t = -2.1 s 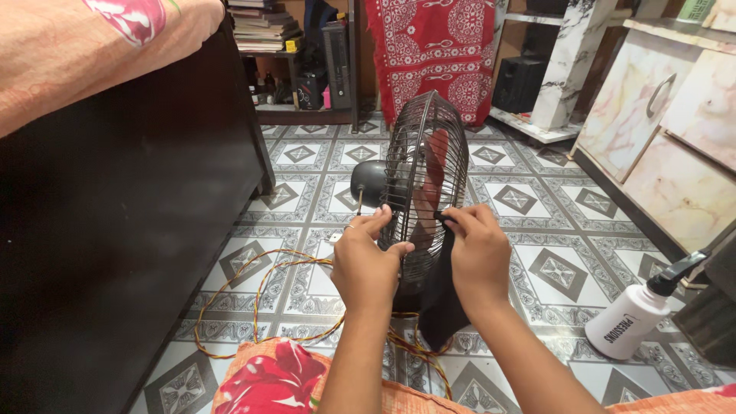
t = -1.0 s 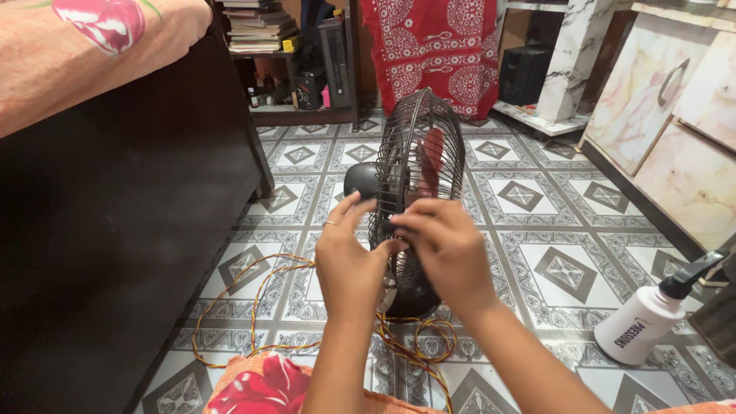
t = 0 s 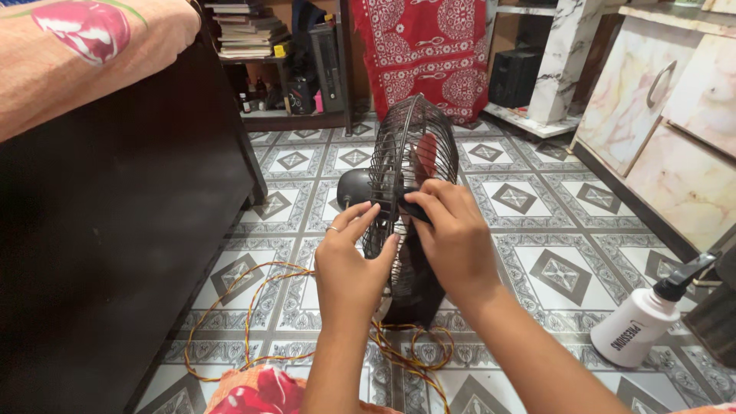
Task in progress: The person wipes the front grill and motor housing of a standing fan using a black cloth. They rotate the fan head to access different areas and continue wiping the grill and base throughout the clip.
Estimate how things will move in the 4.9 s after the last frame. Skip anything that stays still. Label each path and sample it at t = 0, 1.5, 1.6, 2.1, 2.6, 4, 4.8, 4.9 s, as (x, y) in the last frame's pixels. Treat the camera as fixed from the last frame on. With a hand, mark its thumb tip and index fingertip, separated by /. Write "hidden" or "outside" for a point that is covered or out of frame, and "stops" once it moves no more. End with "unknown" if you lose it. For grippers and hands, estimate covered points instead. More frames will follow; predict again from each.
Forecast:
black cloth: (423, 265) (425, 233) (438, 269) (438, 260) (478, 299) (479, 354) (480, 340) (480, 342)
left hand: (394, 238)/(376, 209) (395, 243)/(376, 210) (395, 243)/(376, 210) (394, 241)/(379, 208) (395, 236)/(396, 204) (451, 315)/(441, 326) (376, 309)/(368, 309) (377, 308)/(369, 306)
right hand: (416, 220)/(416, 200) (409, 200)/(410, 188) (418, 202)/(418, 192) (427, 209)/(428, 200) (488, 236)/(484, 229) (481, 290)/(484, 307) (484, 293)/(483, 305) (479, 298)/(480, 310)

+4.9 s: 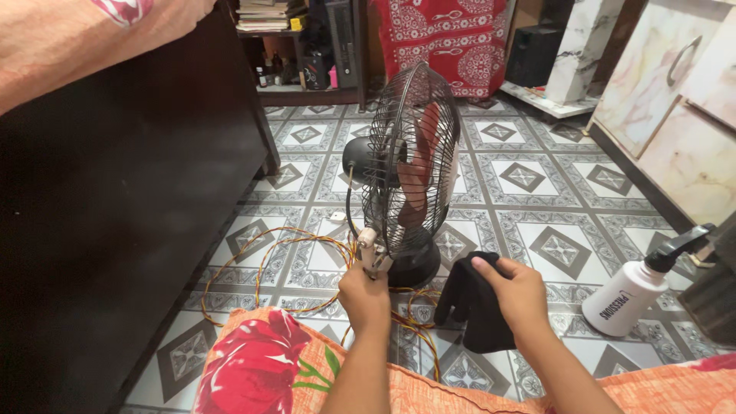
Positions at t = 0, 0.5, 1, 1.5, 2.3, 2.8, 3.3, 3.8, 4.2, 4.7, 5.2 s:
black fan with red blades: (411, 166) (396, 168) (398, 167) (400, 169) (392, 158) (394, 159) (396, 154) (398, 162) (397, 164) stops
black cloth: (475, 302) (472, 310) (461, 293) (423, 250) (459, 227) (404, 247) (380, 242) (434, 225) (409, 228) (402, 202) (392, 183)
left hand: (380, 269)/(373, 268) (344, 261)/(338, 264) (317, 243)/(306, 234) (350, 176)/(342, 155) (348, 184)/(339, 156) (350, 185)/(343, 158) (344, 178)/(341, 161) (342, 189)/(349, 143) (344, 193)/(351, 150) (333, 193)/(343, 163) (332, 188)/(338, 168)
right hand: (476, 262)/(477, 273) (467, 267)/(474, 275) (456, 249)/(468, 240) (437, 191)/(453, 185) (431, 218)/(408, 175) (424, 228)/(405, 195) (388, 199)/(370, 170) (427, 195)/(425, 150) (417, 218)/(413, 173) (383, 225)/(356, 197) (399, 219)/(384, 181)

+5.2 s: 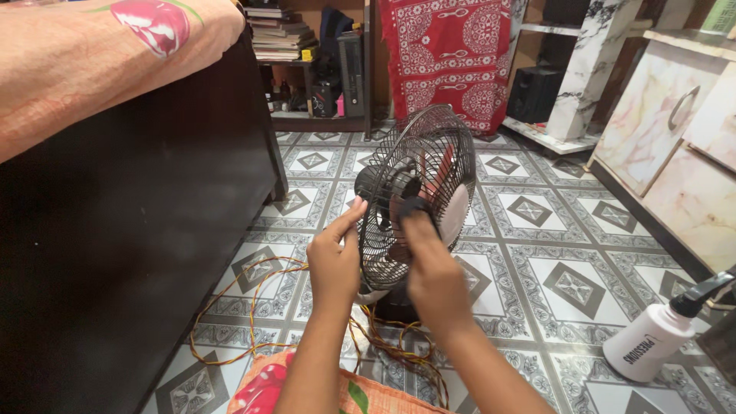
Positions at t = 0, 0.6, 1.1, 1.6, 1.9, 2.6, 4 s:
black fan with red blades: (416, 198) (414, 197) (419, 195) (421, 198) (422, 197) (387, 199) (449, 210)
black cloth: (416, 219) (450, 309) (417, 309) (463, 279) (468, 278) (460, 210) (552, 241)
left hand: (356, 222)/(361, 202) (382, 229)/(346, 199) (393, 228)/(343, 199) (440, 224)/(353, 160) (429, 223)/(361, 163) (354, 226)/(329, 151) (397, 183)/(360, 143)
right hand: (423, 255)/(409, 216) (456, 277)/(476, 241) (429, 291)/(429, 264) (472, 253)/(477, 222) (479, 249)/(480, 219) (468, 149)/(465, 127) (525, 134)/(546, 151)

